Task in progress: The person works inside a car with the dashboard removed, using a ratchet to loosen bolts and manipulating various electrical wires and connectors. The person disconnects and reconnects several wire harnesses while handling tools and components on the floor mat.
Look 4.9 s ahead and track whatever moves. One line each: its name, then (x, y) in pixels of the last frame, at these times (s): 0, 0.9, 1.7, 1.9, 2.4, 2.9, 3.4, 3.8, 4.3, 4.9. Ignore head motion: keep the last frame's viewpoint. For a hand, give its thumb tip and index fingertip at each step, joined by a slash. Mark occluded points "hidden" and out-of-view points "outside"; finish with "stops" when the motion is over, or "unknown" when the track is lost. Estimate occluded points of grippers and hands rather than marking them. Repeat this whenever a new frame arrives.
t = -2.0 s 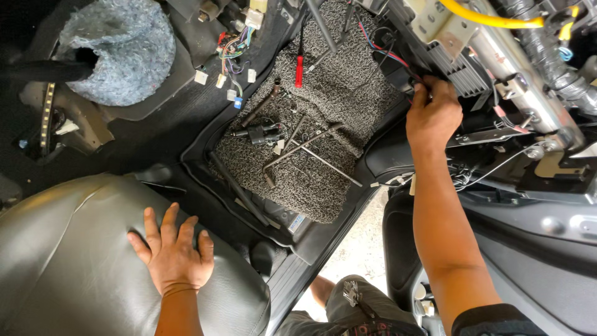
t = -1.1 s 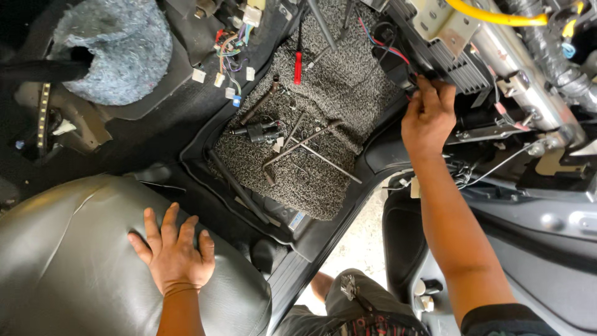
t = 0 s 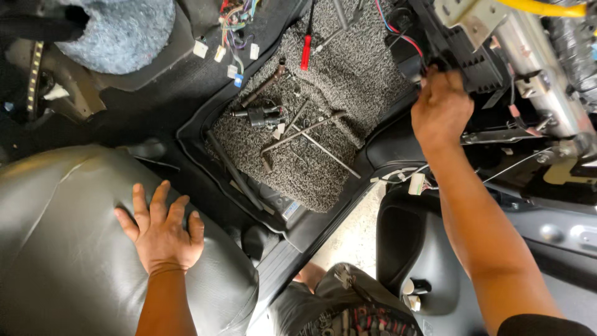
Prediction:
red and blue wire harness: (410, 42) (406, 44) (414, 31) (414, 30) (422, 70) stops
left hand: (195, 215)/(185, 201) (198, 210)/(186, 196) (198, 208)/(187, 195) (198, 208)/(188, 195) (197, 209)/(187, 195) (197, 209)/(186, 195) (198, 209)/(187, 194) (193, 208)/(183, 192) (186, 207)/(180, 198) (182, 198)/(172, 192)
right hand: (431, 82)/(430, 74) (362, 79)/(378, 61) outside outside outside outside outside (320, 115)/(344, 87) (275, 215)/(286, 194) (295, 142)/(315, 128)

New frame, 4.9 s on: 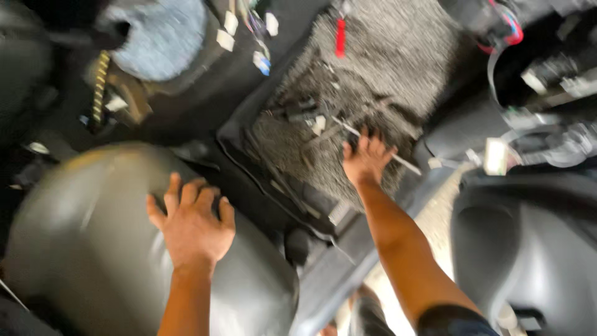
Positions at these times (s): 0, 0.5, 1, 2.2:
left hand: (220, 199)/(212, 195) outside outside (367, 34)/(375, 3)
right hand: (346, 142)/(368, 125) (350, 145)/(369, 129) (355, 144)/(375, 128) (363, 144)/(382, 124)

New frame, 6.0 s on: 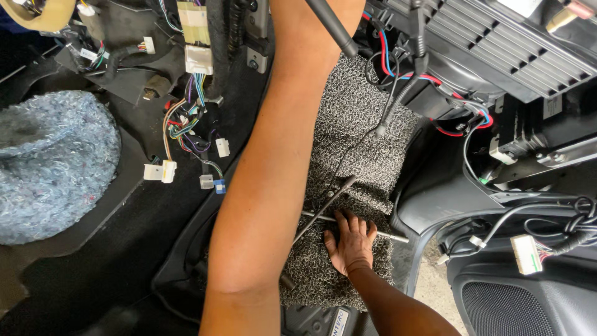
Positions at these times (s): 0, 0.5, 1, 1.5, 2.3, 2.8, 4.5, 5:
multicolored wire bundle with connectors: (189, 112) (189, 112) (189, 112) (189, 112) (189, 112) (189, 112) (272, 109) (141, 119)
thin black cable with plug: (403, 93) (403, 93) (403, 93) (410, 7) (451, 72) (383, 53) (403, 74) (403, 74)
right hand: (328, 233)/(337, 210) (329, 232)/(340, 210) (340, 243)/(346, 216) (423, 218)/(405, 190) outside outside unknown

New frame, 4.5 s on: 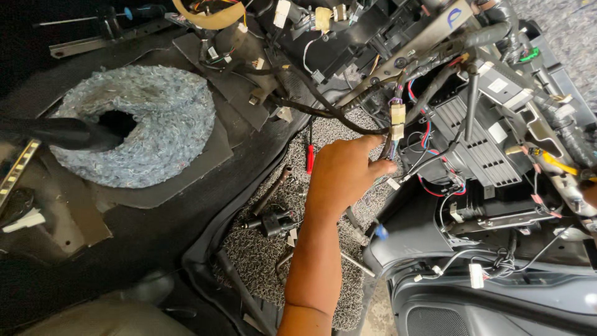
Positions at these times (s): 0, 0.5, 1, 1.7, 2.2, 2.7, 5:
black wrapped harness with small white plug: (303, 79) (303, 79) (272, 56) (271, 76) (268, 167) (285, 197) (284, 198)
multicolored wire bundle with connectors: (392, 154) (332, 137) stops
left hand: (396, 167)/(378, 140) (287, 101)/(253, 84) (236, 76)/(232, 79) (325, 91)/(316, 95) (292, 84)/(278, 83) (285, 47)/(278, 43) (340, 121)/(329, 92)

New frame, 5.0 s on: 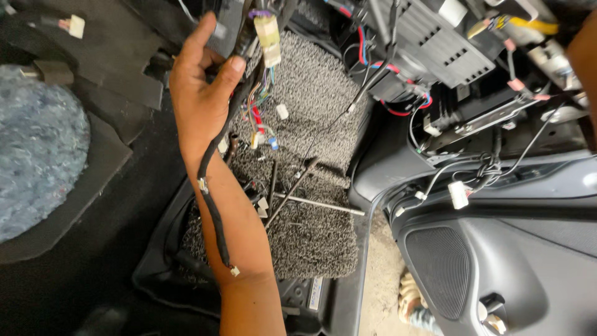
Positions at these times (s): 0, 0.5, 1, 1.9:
metal T-handle socket wrench: (319, 203) (319, 203) (306, 215) (344, 195)
black wrapped harness with small white plug: (202, 182) hidden hidden (168, 152)

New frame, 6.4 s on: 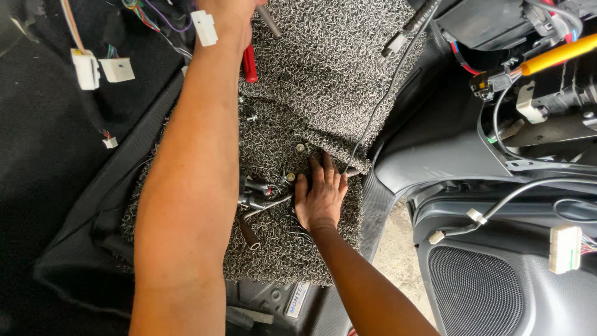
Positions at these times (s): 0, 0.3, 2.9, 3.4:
metal T-handle socket wrench: hidden (250, 72) (233, 80) (223, 80)

